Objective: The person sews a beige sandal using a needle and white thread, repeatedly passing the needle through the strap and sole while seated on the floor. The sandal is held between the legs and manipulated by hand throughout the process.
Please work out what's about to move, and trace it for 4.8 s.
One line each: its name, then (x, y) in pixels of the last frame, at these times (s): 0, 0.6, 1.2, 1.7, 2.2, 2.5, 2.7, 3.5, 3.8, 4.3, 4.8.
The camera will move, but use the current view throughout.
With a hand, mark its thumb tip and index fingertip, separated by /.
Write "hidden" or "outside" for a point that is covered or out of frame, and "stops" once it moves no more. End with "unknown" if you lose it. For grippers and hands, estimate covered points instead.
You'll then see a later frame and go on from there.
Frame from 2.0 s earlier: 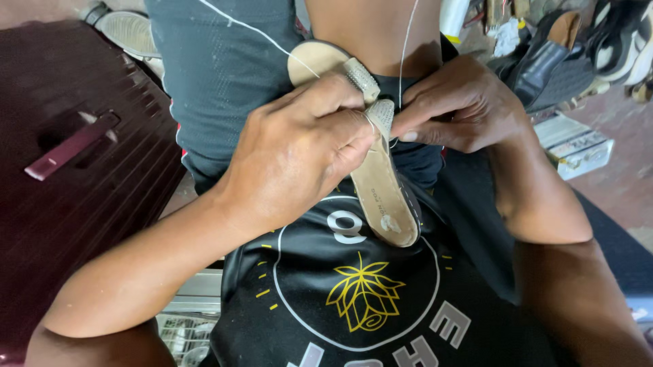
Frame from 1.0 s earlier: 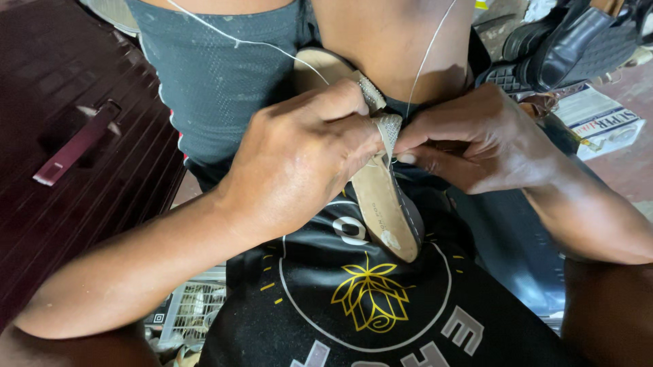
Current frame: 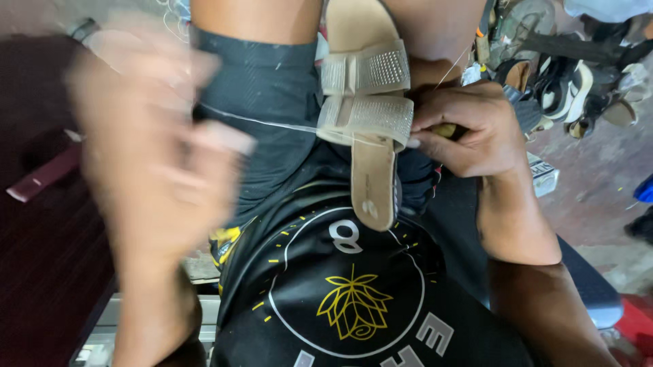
beige sandal with rhinestone straps: (369, 110) (354, 102) (346, 110) (341, 111) (344, 111) (347, 111) (351, 112) (336, 91) (352, 90) (366, 77) (369, 88)
sewing awl needle with yellowish handle: (441, 131) (430, 126) hidden hidden hidden hidden hidden (411, 120) (414, 128) (384, 136) (406, 131)
white thread: (291, 126) (344, 148) (268, 138) (258, 132) (246, 126) (242, 124) (229, 116) (373, 129) (387, 131) (389, 105) (390, 114)
left hand: (214, 127)/(198, 81) (302, 151)/(315, 153) (332, 150)/(339, 137) (336, 148)/(336, 143) (334, 142)/(330, 137) (337, 143)/(331, 134) (349, 158)/(351, 108) (353, 143)/(355, 99) (367, 148)/(364, 97) (380, 122)/(382, 109) (396, 121)/(388, 112)
right hand: (416, 137)/(417, 126) (397, 127)/(393, 121) (379, 140)/(377, 127) (369, 140)/(375, 133) (371, 139)/(393, 137) (374, 146)/(416, 139) (379, 139)/(408, 130) (402, 136)/(445, 117) (412, 150)/(452, 127) (389, 164)/(433, 138) (399, 120)/(405, 92)

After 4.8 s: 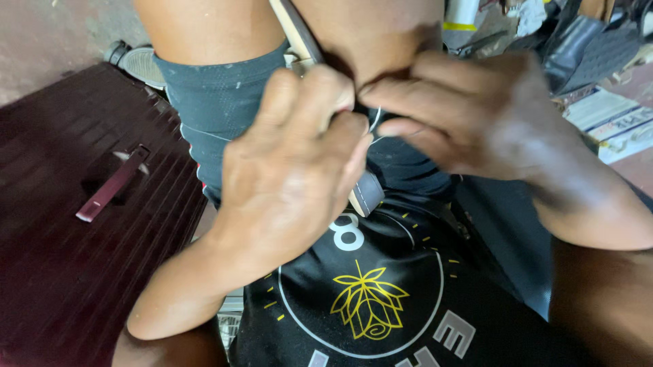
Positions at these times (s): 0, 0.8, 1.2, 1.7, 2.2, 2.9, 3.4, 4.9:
sewing awl needle with yellowish handle: (400, 134) (442, 122) (439, 120) (443, 115) (444, 115) (447, 116) (445, 132) (451, 123)
white thread: (375, 120) (378, 144) (380, 143) (378, 142) (386, 141) (388, 140) (394, 141) (394, 130)
left hand: (370, 138)/(356, 131) (363, 152)/(351, 137) (368, 149)/(356, 137) stops
right hand: (384, 128)/(384, 97) (390, 134)/(413, 141) (391, 133)/(413, 139) (392, 129)/(412, 137) (394, 132)/(414, 137) (396, 132)/(415, 138) (380, 153)/(390, 146) (386, 136)/(385, 125)

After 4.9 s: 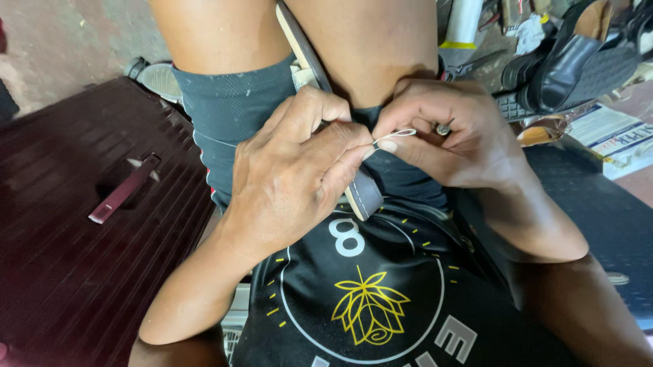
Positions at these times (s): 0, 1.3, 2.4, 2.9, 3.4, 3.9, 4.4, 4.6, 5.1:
beige sandal with rhinestone straps: (329, 110) (325, 109) (320, 105) (314, 96) (342, 103) (348, 102) (314, 98) (304, 96) (305, 106)
sewing awl needle with yellowish handle: (442, 129) (440, 126) (437, 125) (429, 142) (420, 158) (411, 176) (508, 74) (491, 92) (437, 117)
white thread: (390, 137) (378, 131) (375, 134) (366, 156) (371, 160) (391, 114) (404, 85) (390, 94) (350, 158)
left hand: (368, 152)/(360, 136) (359, 144)/(355, 130) (361, 141)/(353, 131) (354, 157)/(349, 146) (359, 165)/(395, 118) (385, 182)/(390, 106) (366, 185)/(346, 104) (362, 182)/(337, 97) (348, 190)/(340, 115)
right hand: (382, 142)/(380, 131) (379, 140)/(377, 125) (379, 135)/(382, 127) (374, 159)/(380, 142) (425, 189)/(431, 176) (376, 158)/(374, 158) outside (518, 48)/(485, 44) (399, 168)/(389, 145)

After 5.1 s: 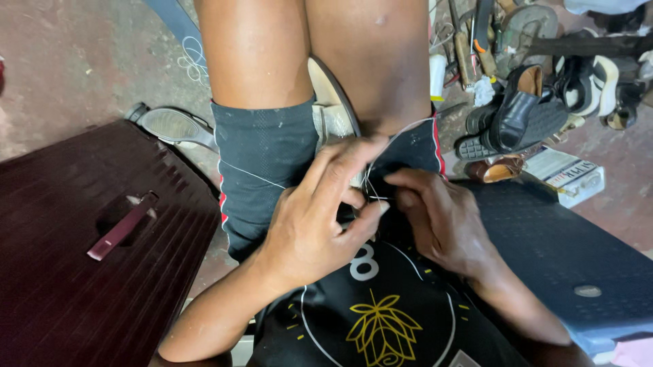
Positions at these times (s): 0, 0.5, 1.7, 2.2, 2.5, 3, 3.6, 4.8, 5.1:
sewing awl needle with yellowish handle: (436, 153) (397, 172) hidden (374, 170) (385, 177) (398, 164) (418, 144) (393, 190) (388, 200)
white thread: (371, 186) (327, 192) (374, 175) (363, 179) (370, 174) (399, 169) (374, 170) (370, 176) (328, 159)
left hand: (375, 211)/(375, 146) (312, 198)/(302, 211) (334, 184)/(311, 154) (326, 179)/(307, 200) (315, 194)/(295, 203) (336, 187)/(313, 187) (339, 183)/(286, 193) (341, 167)/(327, 147) (321, 158)/(311, 155)
right hand: (408, 196)/(399, 176) (348, 203)/(376, 148) (371, 230)/(394, 133) (354, 206)/(369, 150) (360, 213)/(370, 165) (451, 138)/(445, 164) (392, 148)/(400, 165) (390, 194)/(384, 170) (352, 226)/(377, 183)

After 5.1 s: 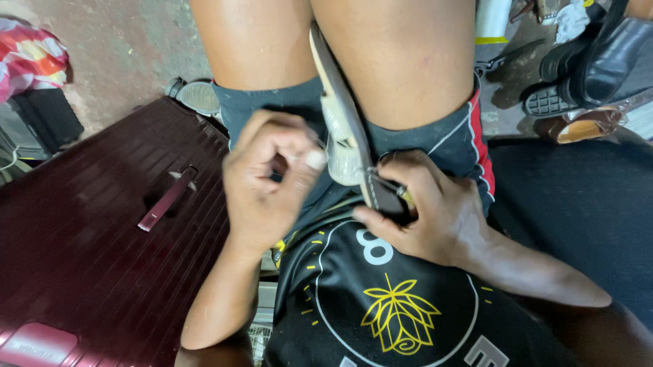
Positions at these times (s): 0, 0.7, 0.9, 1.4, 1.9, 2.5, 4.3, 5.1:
beige sandal with rhinestone straps: (349, 138) (337, 154) (320, 131) outside outside outside outside outside
sewing awl needle with yellowish handle: (402, 192) (422, 164) (405, 144) (395, 42) (397, 30) (507, 41) hidden outside
white thread: (326, 151) (251, 143) (251, 144) (284, 64) (285, 53) (309, 85) hidden hidden
left hand: (320, 150)/(307, 149) (181, 173)/(130, 156) (158, 164)/(123, 156) (200, 58)/(190, 44) (220, 69)/(210, 51) outside outside outside
right hand: (362, 218)/(388, 173) (406, 198)/(400, 134) (378, 173)/(376, 101) (367, 65)/outside (371, 49)/outside (449, 59)/outside unknown

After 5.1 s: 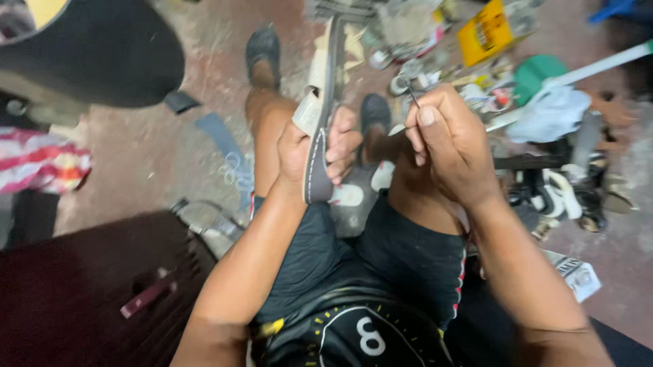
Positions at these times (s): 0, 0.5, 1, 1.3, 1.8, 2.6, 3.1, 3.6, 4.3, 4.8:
beige sandal with rhinestone straps: (321, 110) (322, 88) (329, 85) (332, 84) (334, 89) (343, 137) (342, 166) (340, 176) (336, 182) (335, 184)
sewing awl needle with yellowish handle: (416, 104) (373, 132) (385, 131) (388, 131) (396, 126) (413, 153) (407, 183) (397, 208) (389, 199) (389, 195)
left hand: (306, 109)/(346, 123) (309, 100)/(342, 126) (309, 94)/(349, 115) (312, 99)/(347, 117) (325, 105)/(352, 99) (354, 155)/(365, 142) (335, 172)/(355, 181) (322, 180)/(348, 192) (326, 192)/(352, 198) (335, 193)/(352, 200)
right hand: (426, 108)/(414, 122) (358, 129)/(348, 111) (360, 122)/(347, 104) (364, 121)/(353, 102) (373, 116)/(362, 93) (389, 157)/(395, 131) (395, 178)/(382, 163) (373, 200)/(362, 182) (378, 194)/(360, 181) (372, 193)/(360, 181)

